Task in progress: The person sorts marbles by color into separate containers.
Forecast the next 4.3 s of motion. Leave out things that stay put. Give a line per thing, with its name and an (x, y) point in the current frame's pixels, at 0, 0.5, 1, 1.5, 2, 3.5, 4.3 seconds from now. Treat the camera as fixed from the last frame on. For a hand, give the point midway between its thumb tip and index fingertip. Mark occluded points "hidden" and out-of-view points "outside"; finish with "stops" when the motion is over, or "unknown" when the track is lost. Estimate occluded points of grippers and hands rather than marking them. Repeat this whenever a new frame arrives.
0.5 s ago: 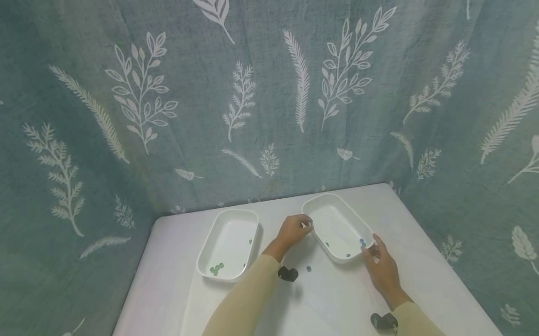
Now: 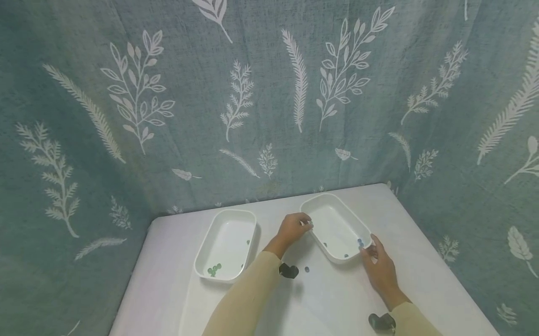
blue glass marble: (309, 222) (322, 235) (335, 249) stops
left hand: (304, 222) (305, 223) (303, 223) (304, 231) (302, 238) (297, 260) (299, 266)

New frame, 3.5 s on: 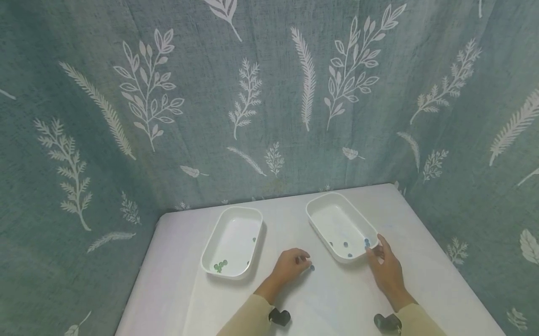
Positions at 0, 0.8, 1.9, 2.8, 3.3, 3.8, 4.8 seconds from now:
blue glass marble: (312, 267) (311, 264) (311, 255) (311, 239) (310, 231) (313, 227) (318, 221)
left hand: (303, 258) (305, 264) (306, 255) (305, 238) (305, 231) (307, 227) (312, 222)

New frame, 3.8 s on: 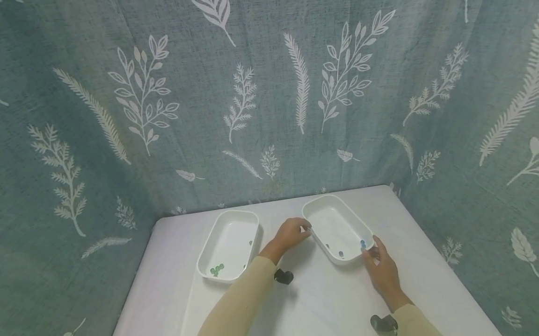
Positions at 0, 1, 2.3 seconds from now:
blue glass marble: (309, 229) (314, 223) (332, 241)
left hand: (303, 229) (308, 224) (289, 234)

